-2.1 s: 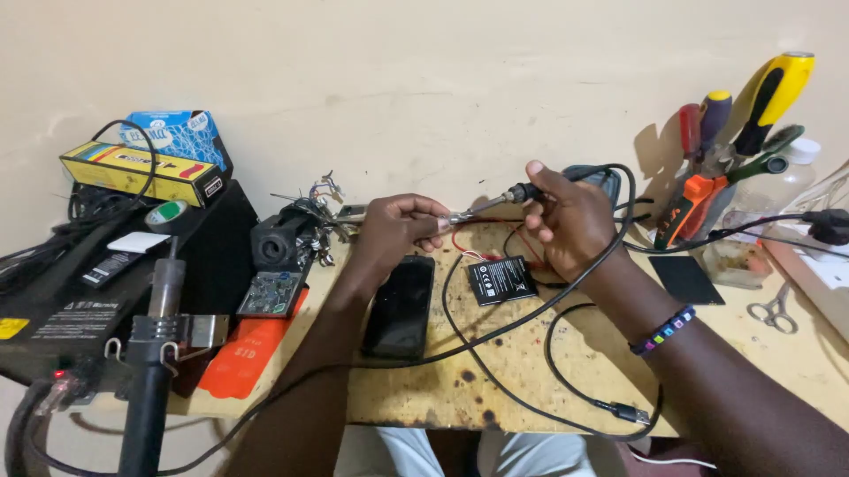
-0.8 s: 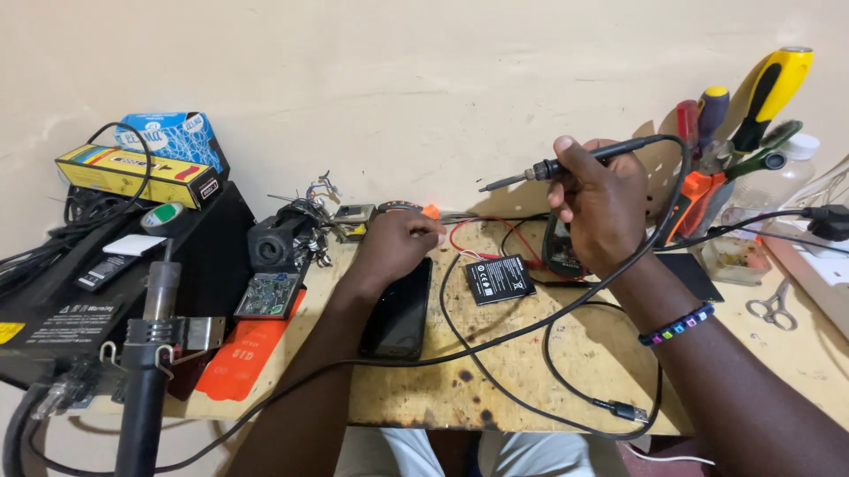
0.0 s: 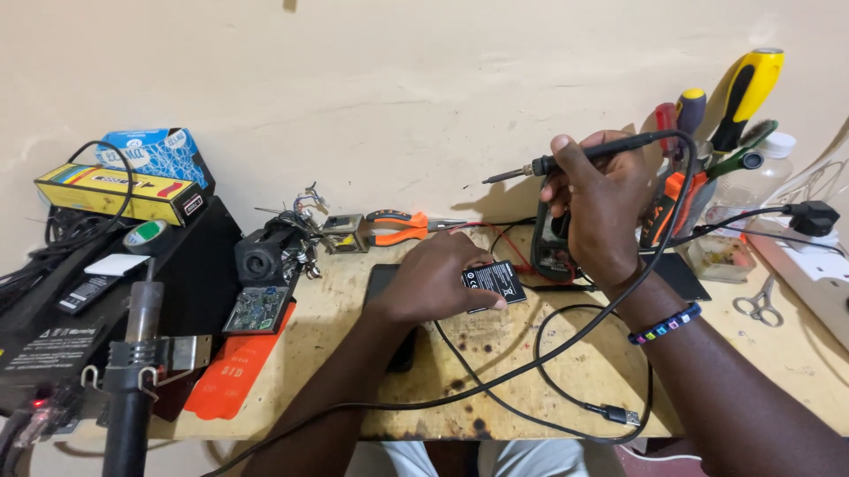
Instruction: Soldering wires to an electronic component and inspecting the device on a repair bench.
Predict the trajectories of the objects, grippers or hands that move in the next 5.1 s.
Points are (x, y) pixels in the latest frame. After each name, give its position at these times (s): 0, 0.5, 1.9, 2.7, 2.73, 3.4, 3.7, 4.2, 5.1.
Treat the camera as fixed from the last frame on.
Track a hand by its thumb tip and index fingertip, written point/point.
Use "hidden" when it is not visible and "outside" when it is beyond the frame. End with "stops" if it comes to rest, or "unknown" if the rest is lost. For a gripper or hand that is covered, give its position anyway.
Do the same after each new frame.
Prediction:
black soldering iron: (564, 160) (569, 160) (514, 194) stops
flat black phone battery: (492, 285) (451, 242) (430, 244) stops
left hand: (499, 305)/(490, 261) (440, 219)/(452, 210) (419, 214)/(430, 215) stops
right hand: (559, 137)/(578, 144) (566, 138)/(589, 140) (497, 184)/(518, 179) stops

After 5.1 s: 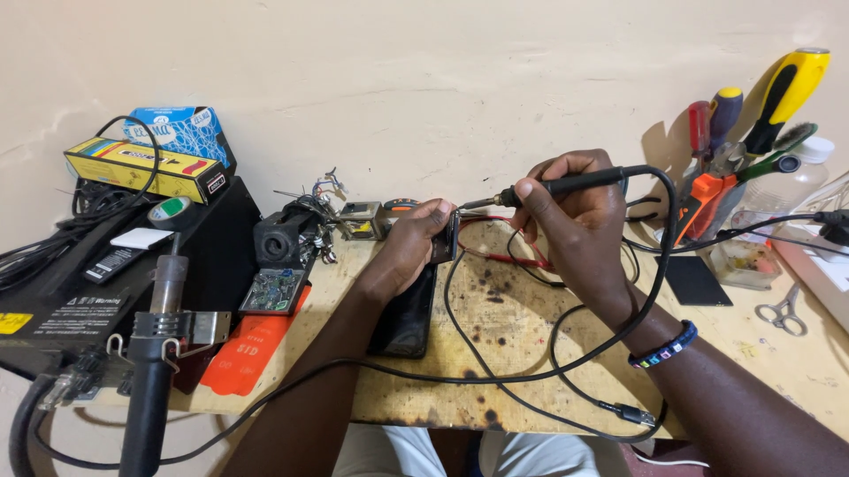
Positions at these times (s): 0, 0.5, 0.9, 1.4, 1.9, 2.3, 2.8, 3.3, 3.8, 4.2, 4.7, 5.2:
black soldering iron: (540, 191) (533, 192) (509, 208) (521, 196) (516, 203) (511, 208) (504, 211) (503, 212) (502, 212) (500, 214) (511, 207) (542, 182)
flat black phone battery: (446, 237) (413, 214) (418, 218) (436, 252) (429, 274) (420, 252) (406, 214) (410, 221) (407, 256) (407, 256) (408, 252) (416, 222)
black USB cable with stripped end: (540, 412) (540, 412) (540, 412) (540, 412) (538, 411) (521, 429) stops
left hand: (439, 206)/(450, 209) (401, 181)/(414, 185) (412, 182)/(424, 186) (447, 227)/(450, 236) (450, 236)/(461, 249) (443, 222)/(448, 237) (393, 171)/(407, 197) (405, 173)/(418, 203) (435, 195)/(445, 242) (435, 194)/(446, 241) (428, 192)/(444, 238) (415, 179)/(424, 208)
right hand: (524, 183)/(546, 176) (520, 183)/(538, 181) (490, 203)/(505, 205) (514, 184)/(527, 189) (504, 192)/(518, 195) (498, 200)/(511, 201) (490, 203)/(503, 205) (487, 204)/(501, 207) (487, 207)/(500, 209) (485, 208)/(498, 211) (499, 194)/(513, 199) (548, 159)/(554, 175)

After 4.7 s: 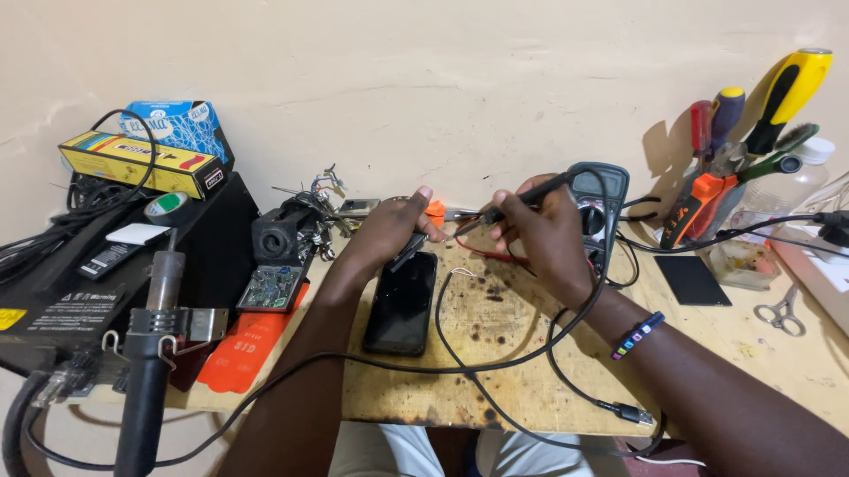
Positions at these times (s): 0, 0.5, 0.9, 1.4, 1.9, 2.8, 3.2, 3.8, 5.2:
black soldering iron: (511, 205) (542, 180) (540, 181) (499, 213) (498, 213) (522, 198) (530, 186) (543, 175) (530, 177)
flat black phone battery: (407, 250) (415, 221) (417, 221) (419, 237) (422, 238) (409, 221) (410, 215) (424, 214) (435, 223)
left hand: (428, 190)/(443, 236) (414, 177)/(423, 206) (419, 179)/(426, 202) (426, 193)/(436, 236) (424, 197)/(431, 241) (408, 179)/(421, 212) (398, 176)/(410, 204) (412, 184)/(421, 192) (420, 194)/(433, 201)
right hand: (499, 192)/(513, 197) (549, 158)/(555, 174) (549, 158)/(552, 173) (485, 203)/(498, 204) (483, 206)/(496, 206) (501, 187)/(517, 192) (537, 162)/(540, 180) (554, 149)/(549, 169) (520, 168)/(525, 167)

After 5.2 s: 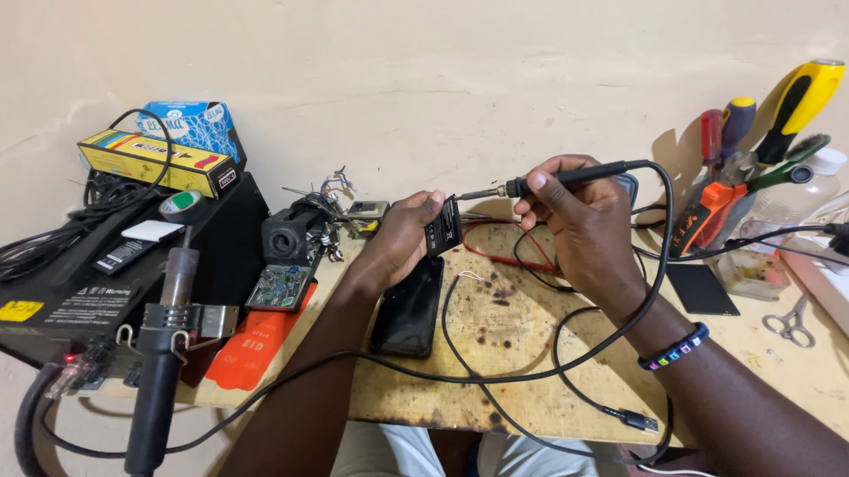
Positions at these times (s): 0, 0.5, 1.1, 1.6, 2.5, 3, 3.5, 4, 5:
black soldering iron: (541, 183) (542, 183) (542, 183) (542, 185) (559, 177) (558, 177) (563, 164) (514, 194) (534, 200)
flat black phone battery: (443, 227) (443, 226) (442, 225) (444, 226) (439, 226) (440, 229) (454, 239) (483, 254) (504, 262)
left hand: (429, 197)/(441, 205) (430, 197)/(441, 203) (430, 196)/(442, 204) (430, 197)/(441, 204) (430, 187)/(440, 200) (437, 184)/(443, 203) (458, 204)/(464, 218) (487, 234)/(492, 221) (461, 250)/(463, 252)
right hand: (532, 173)/(536, 173) (531, 174)/(534, 173) (532, 175)/(536, 171) (530, 175)/(534, 172) (553, 164)/(556, 169) (550, 166)/(554, 171) (548, 167)/(563, 149) (497, 230)/(489, 182) (519, 253)/(510, 200)

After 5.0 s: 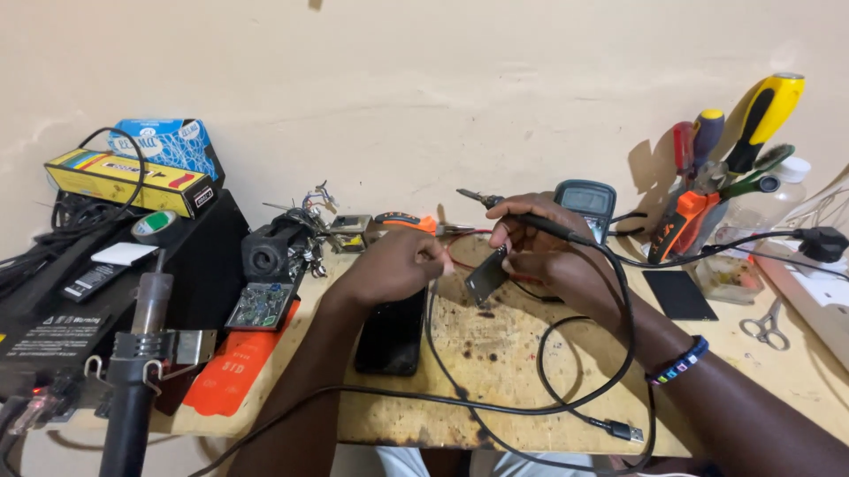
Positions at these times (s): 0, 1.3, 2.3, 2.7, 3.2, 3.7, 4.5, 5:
black soldering iron: (515, 213) (518, 223) (517, 224) (516, 223) (514, 231) (511, 226) (509, 222) (511, 230)
flat black phone battery: (487, 276) (482, 280) (482, 283) (481, 283) (482, 295) stops
black USB cable with stripped end: (501, 441) (520, 436) stops
left hand: (444, 263)/(446, 265) (458, 248)/(464, 243) (466, 245)/(474, 243) (475, 252)/(479, 237) (473, 259)/(476, 246) (470, 256)/(472, 242) (472, 259)/(478, 251) (475, 258)/(478, 259)
right hand: (501, 266)/(490, 213) (489, 270)/(489, 216) (492, 260)/(489, 217) (488, 260)/(488, 218) (488, 258)/(484, 220) (481, 255)/(481, 219) (484, 250)/(481, 215) (488, 268)/(480, 221)

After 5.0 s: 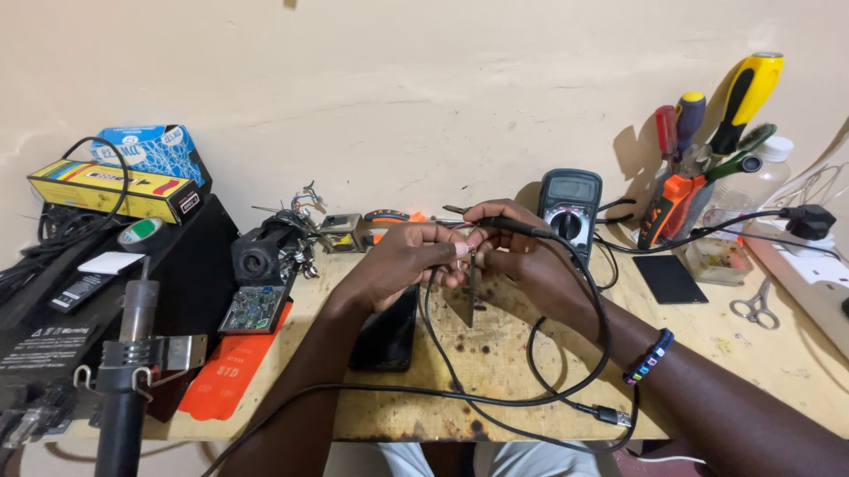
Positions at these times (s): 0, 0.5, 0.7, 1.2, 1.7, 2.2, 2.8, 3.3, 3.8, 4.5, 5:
black soldering iron: (497, 221) (498, 215) (507, 209) (555, 144) (549, 178) (540, 192) (535, 196) (535, 196) (535, 196) (533, 197) (539, 192)
right hand: (476, 260)/(467, 214) (479, 238)/(469, 209) (490, 213)/(477, 194) (563, 124)/(540, 141) (538, 168)/(523, 181) (530, 184)/(519, 196) (525, 186)/(515, 199) (526, 187)/(516, 199) (524, 189)/(514, 200) (520, 192)/(512, 203) (533, 183)/(520, 194)

